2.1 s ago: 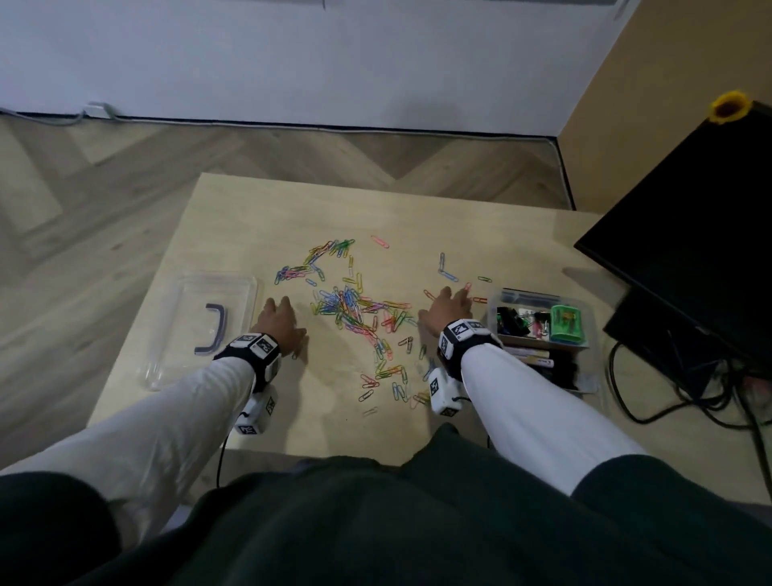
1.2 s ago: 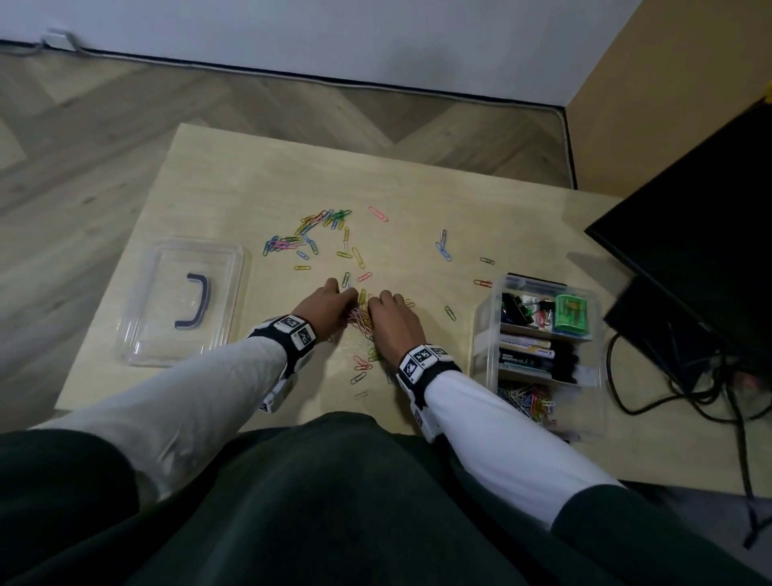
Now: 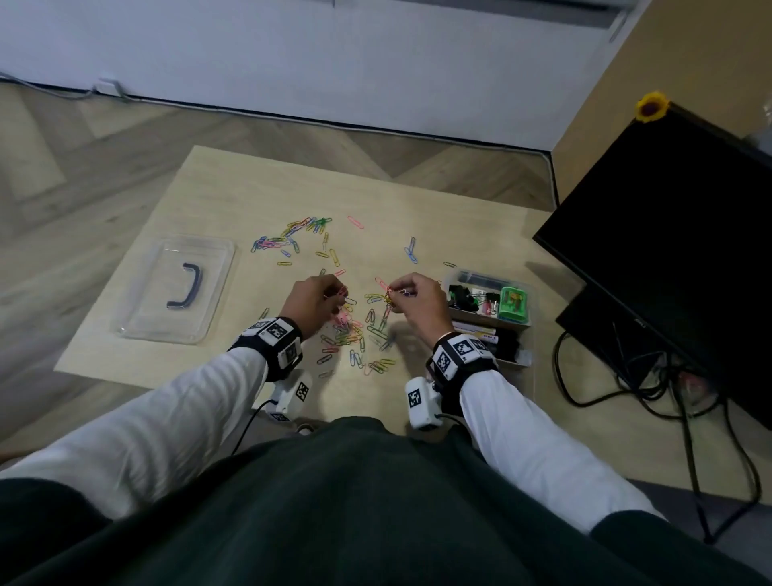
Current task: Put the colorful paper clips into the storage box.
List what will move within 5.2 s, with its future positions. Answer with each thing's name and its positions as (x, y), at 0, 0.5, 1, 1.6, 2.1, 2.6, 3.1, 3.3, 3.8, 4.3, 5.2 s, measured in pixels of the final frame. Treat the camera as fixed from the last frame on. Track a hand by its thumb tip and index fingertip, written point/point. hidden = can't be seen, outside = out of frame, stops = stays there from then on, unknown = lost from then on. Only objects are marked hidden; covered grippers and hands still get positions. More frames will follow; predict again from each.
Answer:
colorful paper clips: (362, 308) (449, 327) (487, 353) (333, 316) (333, 316) (336, 318) (336, 315) (337, 314) (338, 315) (338, 309) (345, 318)
left hand: (340, 297)/(343, 297) (442, 335)/(441, 334) (470, 363)/(474, 359) (446, 353)/(457, 339) (418, 332)/(424, 315) (327, 360)/(303, 317) (307, 299)/(306, 285) (284, 279)/(273, 250) (310, 258)/(285, 225) (338, 257)/(338, 246) (349, 286)/(353, 260)
right hand: (393, 293)/(391, 289) (471, 334)/(472, 327) (508, 366)/(508, 361) (505, 377)/(496, 369) (469, 344)/(464, 336) (372, 347)/(379, 326) (364, 317)/(374, 313) (386, 279)/(418, 261) (395, 254)/(431, 240) (353, 267)/(362, 259) (362, 273)/(375, 253)

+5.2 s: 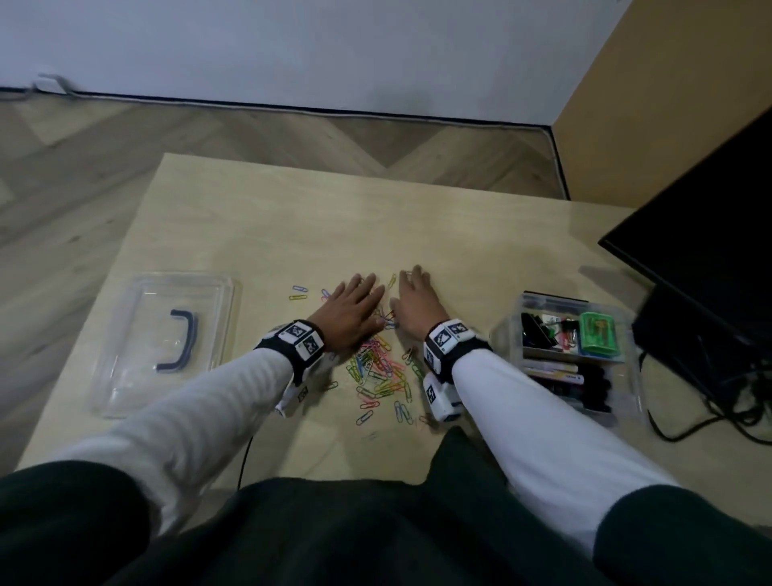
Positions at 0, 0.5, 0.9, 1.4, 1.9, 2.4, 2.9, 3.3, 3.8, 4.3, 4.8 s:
colorful paper clips: (378, 356) (382, 357) (383, 373) (386, 376) (391, 380) (403, 379) (540, 390) (630, 414) (610, 443) (469, 433) (469, 433)
left hand: (383, 320)/(382, 286) (371, 351)/(354, 306) (364, 408)/(356, 337) (371, 379)/(371, 362) (360, 353)/(362, 351) (361, 343)/(363, 342) (518, 392)/(523, 391) (561, 433)/(559, 426) (532, 371)/(528, 335) (534, 374)/(524, 337) (428, 369)/(408, 328)
right hand: (395, 301)/(406, 273) (420, 358)/(445, 327) (410, 382)/(414, 355) (409, 375)/(402, 359) (432, 361)/(428, 358) (441, 343)/(442, 343) (513, 352)/(517, 349) (591, 387)/(596, 382) (581, 418)/(575, 411) (569, 438)/(565, 433) (522, 387)/(511, 372)

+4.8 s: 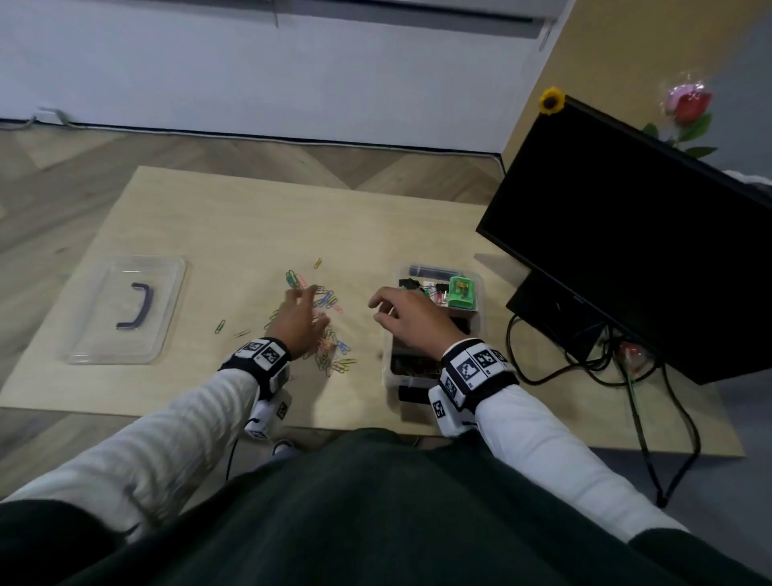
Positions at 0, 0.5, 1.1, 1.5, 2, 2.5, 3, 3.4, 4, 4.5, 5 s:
colorful paper clips: (318, 326) (290, 328) (289, 328) (291, 322) (285, 331) (283, 331) (305, 316) (383, 311) (440, 342) (428, 364) (302, 331)
left hand: (327, 318)/(315, 288) (267, 359)/(235, 320) (297, 363)/(293, 326) (289, 331)/(288, 327) (268, 314)/(269, 314) (266, 320)/(268, 321) (289, 301)/(290, 302) (371, 315)/(373, 314) (408, 351)/(415, 346) (406, 346)/(410, 346) (396, 325)/(397, 322)
right hand: (376, 314)/(371, 307) (325, 362)/(315, 315) (316, 347)/(307, 328) (322, 331)/(316, 329) (319, 345)/(327, 318) (331, 326)/(326, 324) (340, 290)/(341, 294) (396, 298)/(398, 297) (446, 344)/(446, 340) (446, 361)/(443, 353) (429, 331)/(428, 331)

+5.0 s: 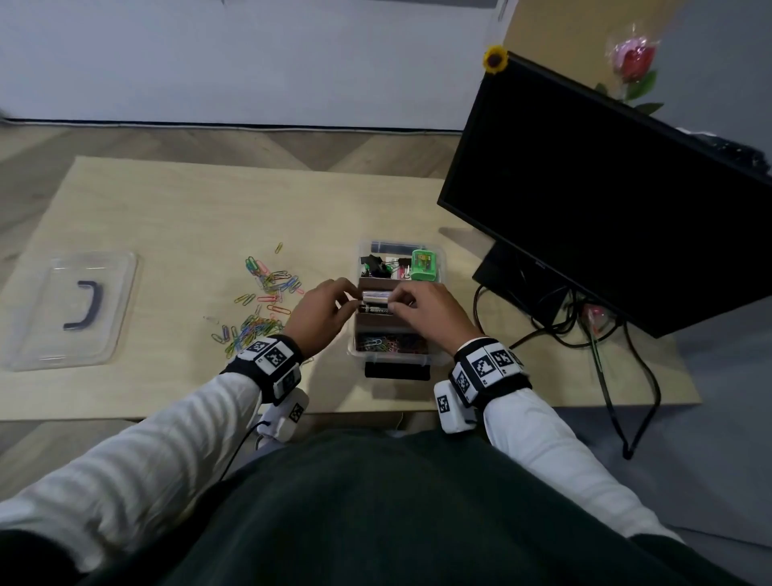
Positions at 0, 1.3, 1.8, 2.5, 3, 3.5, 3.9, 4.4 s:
colorful paper clips: (257, 314) (265, 301) (267, 303) (254, 312) (238, 316) (240, 313) (268, 293) (354, 288)
left hand: (356, 301)/(358, 298) (253, 326)/(263, 298) (258, 315)/(258, 311) (236, 306)/(236, 305) (214, 310)/(211, 311) (220, 309)/(215, 311) (243, 295)/(239, 297) (352, 302)/(346, 301)
right hand: (389, 304)/(389, 305) (292, 318)/(285, 292) (288, 316)/(282, 294) (285, 311)/(278, 302) (261, 320)/(255, 308) (268, 304)/(268, 308) (283, 290)/(288, 290) (354, 285)/(358, 284)

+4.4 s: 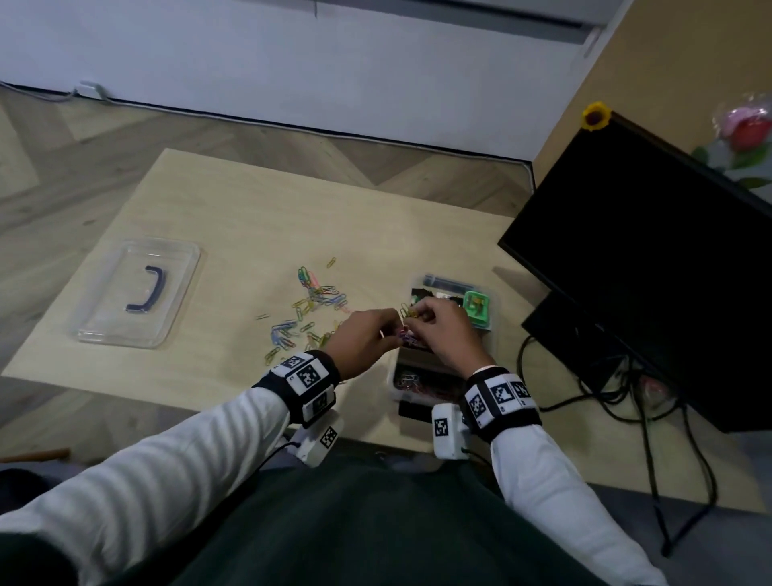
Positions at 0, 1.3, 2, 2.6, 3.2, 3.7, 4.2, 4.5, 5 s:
colorful paper clips: (404, 324) (310, 326) (316, 337) (302, 336) (292, 331) (301, 332) (308, 338) (304, 336) (313, 328)
left hand: (400, 339)/(395, 337) (365, 343)/(362, 317) (276, 349)/(275, 314) (258, 366)/(263, 314) (272, 363)/(274, 297) (287, 353)/(293, 313) (300, 338)/(303, 324) (290, 326)/(292, 323) (300, 309)/(300, 311)
right hand: (405, 320)/(409, 321) (407, 341)/(405, 333) (344, 345)/(362, 331) (312, 282)/(328, 256) (305, 312)/(303, 306) (316, 347)/(312, 320) (328, 325)/(324, 327) (330, 318)/(327, 320) (345, 306)/(347, 307)

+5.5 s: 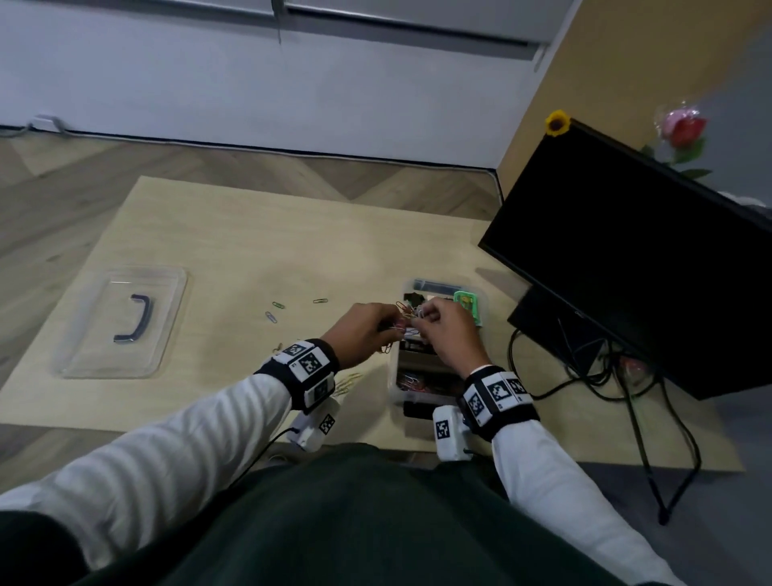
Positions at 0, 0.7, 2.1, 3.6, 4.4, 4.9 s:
colorful paper clips: (405, 317) (459, 347) (338, 380) (309, 352) (293, 351) (291, 344)
left hand: (402, 331)/(397, 333) (427, 353)/(428, 354) (368, 331)/(366, 307) (306, 352)/(305, 341) (284, 327)/(286, 331) (272, 333)/(274, 336)
right hand: (412, 319)/(416, 318) (463, 355)/(468, 353) (388, 329)/(393, 335) (312, 379)/(327, 333) (307, 349)/(322, 331) (328, 336)/(324, 336)

